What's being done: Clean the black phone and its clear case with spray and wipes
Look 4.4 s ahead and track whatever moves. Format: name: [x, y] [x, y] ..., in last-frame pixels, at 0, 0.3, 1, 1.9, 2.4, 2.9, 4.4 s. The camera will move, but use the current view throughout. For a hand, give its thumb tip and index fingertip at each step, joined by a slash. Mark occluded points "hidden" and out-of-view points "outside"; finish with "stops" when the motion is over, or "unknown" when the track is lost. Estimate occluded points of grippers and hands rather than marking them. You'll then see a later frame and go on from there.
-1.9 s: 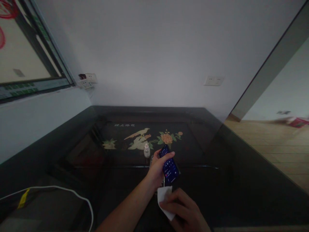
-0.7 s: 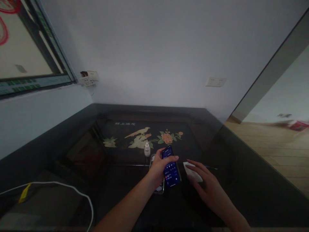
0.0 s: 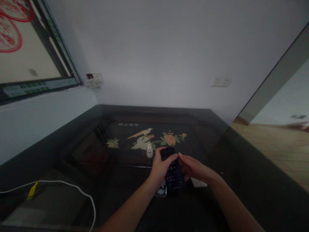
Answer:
black smartphone: [173, 169] [173, 170] [173, 170] [178, 160] [178, 160] [178, 159] [177, 163]
clear patterned phone case: [160, 183] [160, 183] [160, 183] [159, 176] [164, 173] [174, 169] [178, 165]
left hand: [175, 154]/[166, 149] [175, 156]/[166, 148] [173, 155]/[168, 147] [155, 166]/[150, 171] [160, 161]/[159, 163] [170, 157]/[168, 156] [172, 153]/[169, 155]
right hand: [177, 154]/[171, 161] [177, 156]/[173, 161] [177, 157]/[174, 164] [183, 149]/[179, 154] [183, 149]/[180, 154] [183, 149]/[179, 154] [180, 152]/[181, 156]

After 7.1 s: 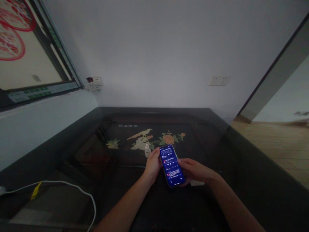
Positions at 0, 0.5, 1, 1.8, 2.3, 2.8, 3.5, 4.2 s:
black smartphone: [171, 166] [170, 165] [169, 167] [169, 171] stops
clear patterned phone case: [171, 166] [170, 165] [169, 168] [169, 172] stops
left hand: [161, 147]/[162, 150] [160, 147]/[162, 150] [161, 147]/[163, 153] [165, 151]/[164, 153] [167, 159]/[164, 152] [169, 161]/[163, 152] stops
right hand: [176, 163]/[170, 167] [180, 182]/[172, 178] [178, 180]/[171, 178] [176, 156]/[172, 153] [177, 158]/[172, 155] stops

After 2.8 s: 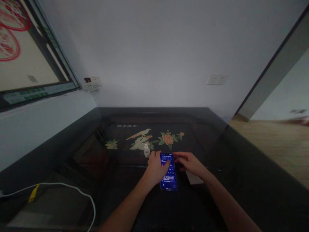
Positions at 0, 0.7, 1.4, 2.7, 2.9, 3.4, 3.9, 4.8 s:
left hand: [168, 160]/[162, 151] [168, 161]/[162, 151] [169, 159]/[164, 152] [163, 158]/[161, 156] [167, 160]/[160, 157] [174, 163]/[162, 157] stops
right hand: [178, 160]/[171, 155] [177, 158]/[172, 155] [178, 158]/[173, 155] [180, 151]/[178, 150] stops

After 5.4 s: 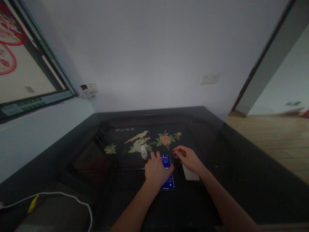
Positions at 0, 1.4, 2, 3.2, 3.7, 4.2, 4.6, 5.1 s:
black smartphone: [167, 171] [166, 173] [165, 172] [167, 162] [168, 161] [166, 163] [167, 163] [169, 164]
clear patterned phone case: [167, 172] [166, 174] [165, 173] [167, 162] [168, 161] [166, 163] [167, 164] [169, 164]
left hand: [171, 163]/[160, 156] [170, 163]/[158, 157] [171, 164]/[160, 153] [159, 149]/[160, 146] [156, 149]/[158, 144] [154, 149]/[158, 146] [154, 149]/[159, 148] [156, 148]/[162, 149]
right hand: [176, 152]/[173, 152] [174, 154]/[172, 154] [173, 154]/[172, 154] [169, 161]/[165, 155] [169, 158]/[165, 153] [169, 161]/[163, 154] [168, 161]/[163, 153] [171, 160]/[165, 153]

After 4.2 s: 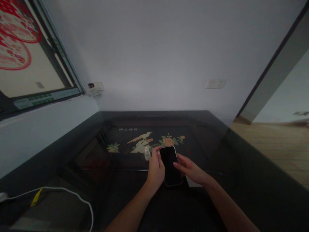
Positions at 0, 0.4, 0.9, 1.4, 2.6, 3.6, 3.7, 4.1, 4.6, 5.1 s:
black smartphone: [170, 166] [171, 166] [173, 167] [171, 161] [172, 158] [174, 158] stops
clear patterned phone case: [170, 166] [171, 167] [173, 168] [171, 162] [172, 158] [172, 160] stops
left hand: [159, 151]/[163, 149] [159, 151]/[163, 150] [161, 150]/[166, 151] [162, 149]/[164, 150] [173, 162]/[173, 155] [179, 163]/[175, 149] [180, 163]/[176, 149] [180, 163]/[174, 149] [180, 165]/[171, 151] [181, 165]/[172, 151]
right hand: [173, 164]/[168, 156] [173, 164]/[167, 156] [176, 164]/[169, 156] [174, 157]/[173, 148] [175, 156]/[171, 147] [177, 159]/[173, 163] [178, 159]/[173, 163] [179, 158]/[174, 164] [179, 160]/[172, 160] [180, 159]/[173, 160]

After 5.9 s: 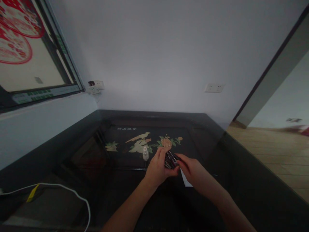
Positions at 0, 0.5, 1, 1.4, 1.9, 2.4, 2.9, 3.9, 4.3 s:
black smartphone: [172, 158] [174, 160] [174, 156] [176, 155] [181, 161] [180, 165] [179, 167] [178, 169] [178, 169]
clear patterned phone case: [170, 160] [171, 163] [171, 163] [169, 163] [161, 173] [156, 178] [158, 179] stops
left hand: [178, 167]/[171, 150] [178, 167]/[168, 152] [178, 165]/[167, 154] [174, 166]/[170, 151] [157, 148]/[166, 151] [162, 154]/[162, 156] [165, 162]/[163, 157] [165, 163]/[165, 159] [167, 160]/[168, 158]
right hand: [178, 162]/[171, 158] [180, 161]/[172, 158] [180, 156]/[174, 157] [183, 150]/[181, 154] [185, 143]/[182, 145] [182, 145]/[180, 149] [180, 147]/[178, 151] stops

